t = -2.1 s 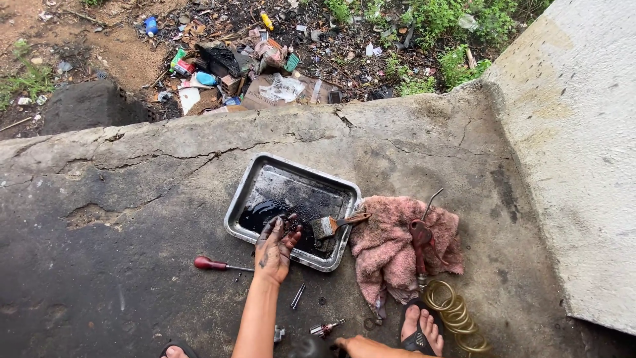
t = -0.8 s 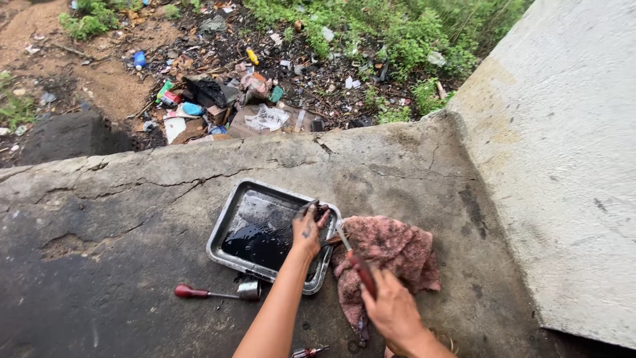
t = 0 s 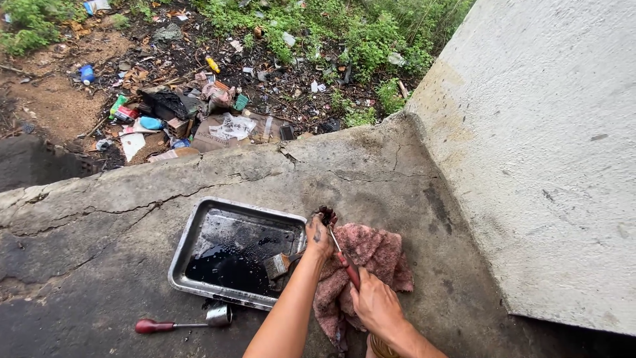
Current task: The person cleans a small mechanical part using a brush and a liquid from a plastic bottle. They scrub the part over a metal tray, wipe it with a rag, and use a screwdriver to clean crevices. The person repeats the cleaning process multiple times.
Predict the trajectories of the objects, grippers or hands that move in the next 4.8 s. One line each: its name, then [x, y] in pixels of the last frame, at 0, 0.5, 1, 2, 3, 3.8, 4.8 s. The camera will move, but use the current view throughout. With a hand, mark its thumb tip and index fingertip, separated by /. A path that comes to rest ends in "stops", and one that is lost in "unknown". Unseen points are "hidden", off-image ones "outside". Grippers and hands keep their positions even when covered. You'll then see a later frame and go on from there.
small black round motor part: [326, 215] [330, 216] [332, 216] [336, 219] [335, 221] [332, 219] [339, 230]
red air blow gun with coiled hose: [348, 266] [351, 265] [350, 260] [357, 261] [362, 265] [368, 256] [370, 263]
left hand: [322, 213]/[327, 209] [323, 216]/[328, 212] [324, 216]/[330, 213] [327, 217]/[335, 213] [327, 219]/[334, 216] [339, 225]/[337, 210] [344, 240]/[347, 220]
right hand: [355, 287]/[360, 277] [359, 285]/[367, 273] [358, 280]/[365, 270] [362, 282]/[368, 275] [369, 278]/[373, 273] [371, 277]/[376, 272] [373, 281]/[380, 277]

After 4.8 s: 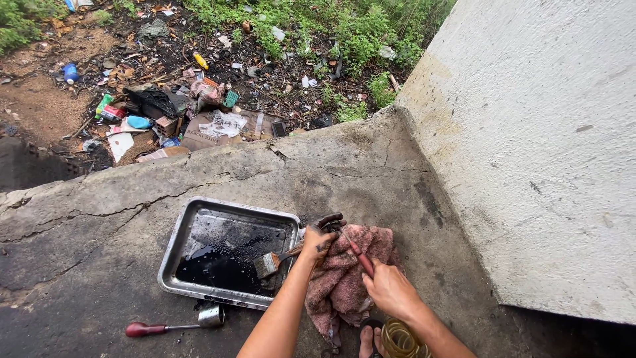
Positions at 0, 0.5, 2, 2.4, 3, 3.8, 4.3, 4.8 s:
small black round motor part: [331, 226] [320, 220] [182, 277] [193, 278] [206, 272] [254, 268] stops
red air blow gun with coiled hose: [362, 258] [379, 250] [348, 271] stops
dirty plastic bottle: hidden hidden hidden outside outside [344, 262] [338, 266] [332, 270]
left hand: [336, 235]/[339, 215] [327, 222]/[325, 209] [168, 277]/[186, 266] [178, 281]/[193, 267] [190, 270]/[207, 262] [243, 269]/[253, 261] [243, 272]/[254, 259] [241, 269]/[254, 255]
right hand: [365, 276]/[373, 271] [381, 271]/[388, 263] unknown

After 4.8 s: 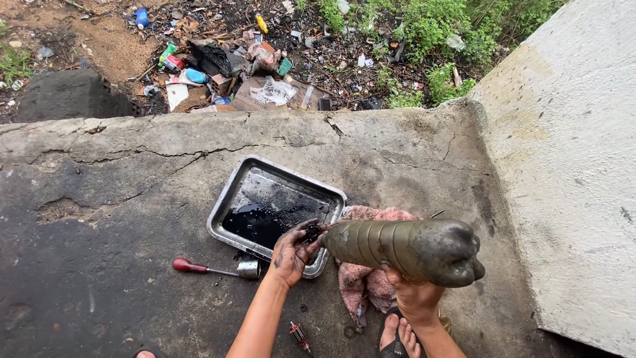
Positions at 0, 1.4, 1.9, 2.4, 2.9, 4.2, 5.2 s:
small black round motor part: [311, 233] [314, 232] [316, 236] [303, 230] [293, 230] [330, 207] [359, 210]
red air blow gun with coiled hose: [418, 252] [418, 252] [418, 252] [418, 252] [418, 252] [369, 277] [386, 265]
dirty plastic bottle: [402, 248] [417, 249] [417, 242] [357, 293] outside hidden hidden
left hand: [302, 232]/[314, 221] [318, 242]/[317, 224] [310, 235]/[321, 223] [292, 219]/[302, 227] [301, 231]/[298, 215] [321, 207]/[328, 203] [352, 209]/[358, 205]
right hand: [388, 266]/[409, 244] [402, 264]/[434, 244] [403, 258]/[440, 240] [368, 277]/[368, 268] outside [370, 293]/[375, 273] [380, 280]/[386, 278]

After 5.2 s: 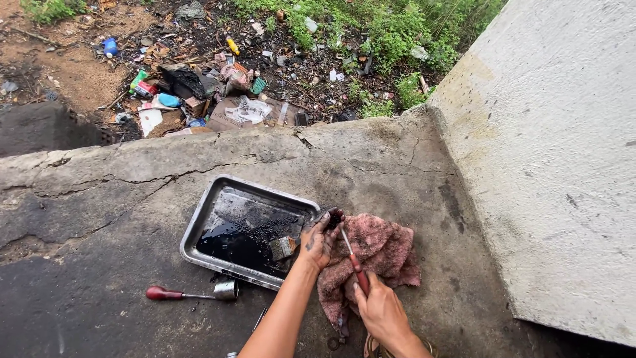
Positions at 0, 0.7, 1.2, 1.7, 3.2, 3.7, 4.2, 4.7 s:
small black round motor part: [335, 217] [336, 219] [338, 220] [337, 221] [336, 229] [346, 238] stops
red air blow gun with coiled hose: [359, 271] [356, 277] [358, 274] [358, 274] [380, 277] [372, 286] stops
left hand: [327, 216]/[333, 212] [328, 216]/[336, 213] [331, 217]/[338, 214] [329, 216]/[338, 214] [339, 231]/[337, 216] [346, 233]/[351, 227] [331, 223]/[346, 228] [331, 224]/[348, 228]
right hand: [358, 285]/[364, 282] [358, 290]/[365, 291] [361, 287]/[366, 291] [360, 288]/[367, 291] [376, 294]/[384, 289] [372, 302]/[379, 298] stops

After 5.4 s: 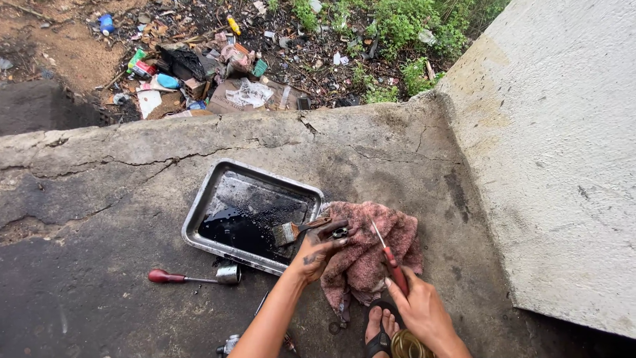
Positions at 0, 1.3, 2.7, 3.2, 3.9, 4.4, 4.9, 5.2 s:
small black round motor part: [339, 234] [304, 279] [334, 297] [334, 295] [324, 294] [325, 292] [329, 296] [331, 299]
red air blow gun with coiled hose: [395, 267] [372, 239] [364, 249] stops
left hand: [344, 243]/[344, 220] [295, 287]/[291, 267] [337, 314]/[327, 293] [332, 312]/[323, 290] [322, 298]/[303, 288] [321, 299]/[302, 289] [335, 306]/[318, 287] [339, 313]/[319, 293]
right hand: [390, 283]/[396, 280] [376, 258]/[385, 228] [348, 307]/[341, 284] [345, 304]/[340, 279] [342, 303]/[335, 283] [342, 305]/[335, 283] [344, 297]/[337, 276] [345, 298]/[339, 280]

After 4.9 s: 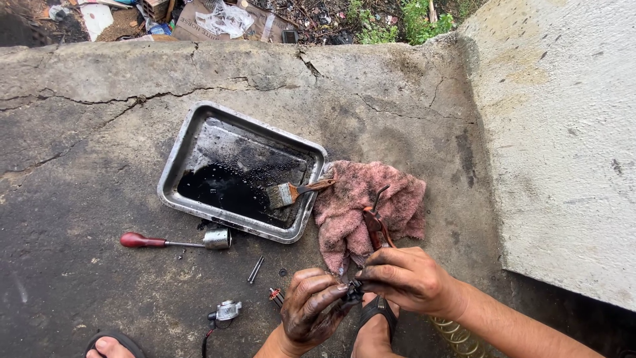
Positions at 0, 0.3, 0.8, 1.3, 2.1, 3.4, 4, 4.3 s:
small black round motor part: [353, 291] [354, 294] [351, 297] [348, 300] [346, 298] [171, 221] [209, 228] [222, 223]
paintbrush with orange handle: [295, 191] [295, 191] [295, 191] [295, 191] [295, 191] [287, 197] [241, 197] [243, 213]
left hand: [355, 299]/[343, 285] [359, 306]/[343, 290] [365, 314]/[340, 289] [359, 315]/[336, 292] [365, 315]/[336, 290] [187, 229]/[157, 216] [224, 234]/[198, 220] [233, 230]/[210, 215]
right hand: [369, 292]/[364, 271] [370, 293]/[365, 275] [368, 293]/[356, 276] [368, 299]/[357, 281] [364, 295]/[359, 281] [309, 191]/[309, 186] [235, 207]/[235, 193] [262, 222]/[252, 211]

